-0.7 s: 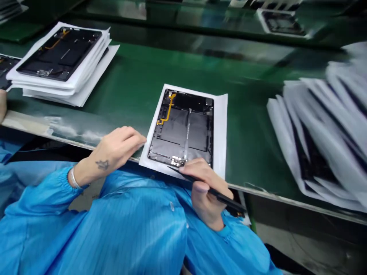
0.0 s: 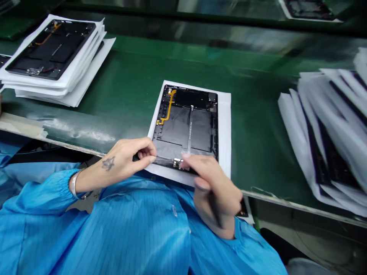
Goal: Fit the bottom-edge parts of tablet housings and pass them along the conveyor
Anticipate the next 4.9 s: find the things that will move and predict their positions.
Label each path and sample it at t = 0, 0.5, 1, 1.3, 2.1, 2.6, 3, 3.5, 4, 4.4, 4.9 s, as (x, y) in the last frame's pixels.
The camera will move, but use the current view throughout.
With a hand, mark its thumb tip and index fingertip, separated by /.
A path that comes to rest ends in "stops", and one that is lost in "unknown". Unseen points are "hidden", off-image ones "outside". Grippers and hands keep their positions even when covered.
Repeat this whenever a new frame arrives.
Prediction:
black tablet housing on white sheet: (187, 128) (188, 127) (190, 128) (190, 128) (189, 127) (182, 124) (179, 127) (177, 125) (179, 126) (181, 124) (184, 129)
black stick tool: (211, 200) (169, 177) (171, 183) (164, 187) (171, 177) (179, 161) (171, 159) hidden hidden hidden (216, 203)
left hand: (152, 156)/(152, 158) (150, 150)/(152, 148) (151, 148)/(153, 151) (144, 152)/(148, 153) (143, 162)/(151, 155) (151, 162)/(160, 141) (152, 162)/(160, 143) (152, 162)/(160, 144) (151, 161)/(159, 144) (151, 159)/(160, 143) (136, 156)/(146, 147)
right hand: (192, 177)/(177, 157) (162, 154)/(159, 161) (162, 158)/(156, 153) (164, 162)/(153, 156) (153, 186)/(157, 147) (174, 160)/(155, 151) (165, 159)/(153, 154) (161, 159)/(156, 159) (155, 162)/(158, 163) (154, 161)/(158, 164) (195, 191)/(177, 159)

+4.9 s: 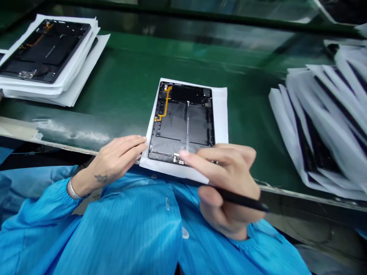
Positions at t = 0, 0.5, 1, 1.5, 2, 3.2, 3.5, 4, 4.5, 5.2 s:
black tablet housing on white sheet: (183, 125) (185, 124) (184, 123) (182, 122) (183, 124) (187, 123) (183, 123) (185, 126) (188, 130) (181, 117)
black stick tool: (221, 194) (182, 195) (216, 188) (184, 160) (199, 166) (192, 203) (194, 208) (208, 215) (180, 180) (170, 160)
left hand: (136, 154)/(146, 145) (142, 156)/(153, 152) (150, 158)/(163, 151) (155, 159)/(158, 154) (142, 158)/(154, 156) (130, 154)/(149, 148) (135, 158)/(155, 150) (143, 170)/(148, 165) (140, 154)/(140, 156) (160, 101)/(154, 113)
right hand: (199, 184)/(180, 154) (166, 173)/(162, 165) (183, 167)/(177, 160) (165, 155)/(159, 158) (177, 159)/(172, 160) (175, 192)/(165, 175) (177, 195)/(166, 177) (202, 185)/(183, 175) (190, 168)/(182, 174) (179, 150)/(170, 161)

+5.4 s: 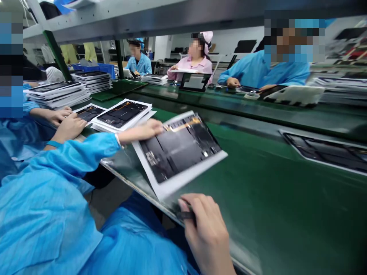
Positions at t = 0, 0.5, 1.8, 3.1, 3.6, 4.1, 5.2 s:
black tablet housing on white sheet: (179, 148) (125, 109) hidden (132, 112) stops
black tablet housing on white sheet: (328, 153) (328, 153) outside (199, 182) (201, 185) stops
black stick tool: (187, 215) (197, 220) hidden (231, 244) (166, 220) (170, 218) (166, 225)
left hand: (163, 131)/(159, 133) (115, 102)/(113, 99) (279, 130)/(276, 131) (170, 193)/(167, 194) (166, 196)/(169, 195) (167, 193)/(167, 194) (152, 197)/(165, 194)
right hand: (185, 202)/(181, 204) (193, 208)/(192, 216) unknown

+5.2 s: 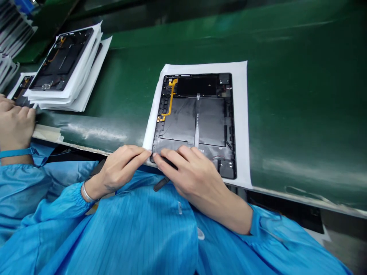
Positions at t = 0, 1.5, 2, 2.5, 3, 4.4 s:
black tablet housing on white sheet: (195, 124) (182, 121) (181, 123) (182, 124) (188, 126) (186, 122)
black stick tool: (162, 183) hidden hidden hidden (194, 212) (193, 175)
left hand: (141, 162)/(153, 154) (154, 162)/(161, 144) (152, 160)/(161, 144) (149, 163)/(156, 140) (150, 162)/(158, 157) (150, 166)/(159, 160)
right hand: (164, 163)/(156, 158) (155, 163)/(161, 166) (155, 163)/(163, 169) (176, 160)/(165, 147) (171, 187)/(166, 173) (171, 166)/(165, 167)

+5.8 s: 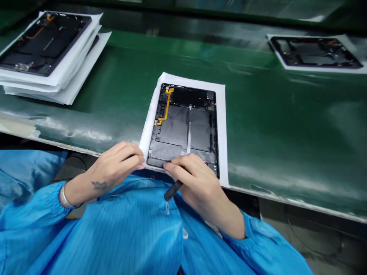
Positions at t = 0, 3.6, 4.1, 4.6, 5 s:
black tablet housing on white sheet: (185, 128) (62, 35) hidden hidden hidden
black tablet housing on white sheet: (315, 53) (283, 33) (293, 24) (215, 144) (182, 132)
black stick tool: (174, 189) hidden hidden (351, 266) (222, 186)
left hand: (140, 163)/(142, 161) (239, 42)/(238, 41) (253, 19)/(253, 18) (194, 168)/(189, 164) (141, 140)/(147, 140)

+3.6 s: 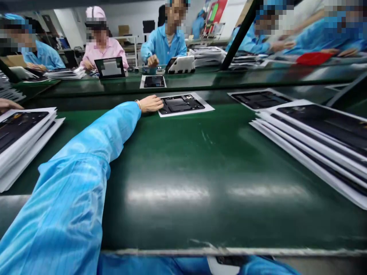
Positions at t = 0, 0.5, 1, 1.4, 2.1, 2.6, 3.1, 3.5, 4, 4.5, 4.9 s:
black tablet housing on white sheet: (181, 104) (180, 101) (76, 237) (32, 240) (37, 215) (47, 215) (46, 218) (54, 210) (54, 210) (63, 211) (62, 209)
black stick tool: hidden hidden outside outside (116, 246) (114, 245) (112, 246) (107, 258) (96, 252) (91, 265) (83, 273)
left hand: (161, 109)/(161, 108) (158, 101)/(159, 100) (119, 245)/(123, 236) (64, 221)/(75, 217) (84, 230)/(79, 242) (77, 231)/(78, 245) (79, 231)/(75, 248) (85, 222)/(86, 224) (80, 225)/(81, 223) (82, 221)/(83, 226) (78, 231)/(84, 229)

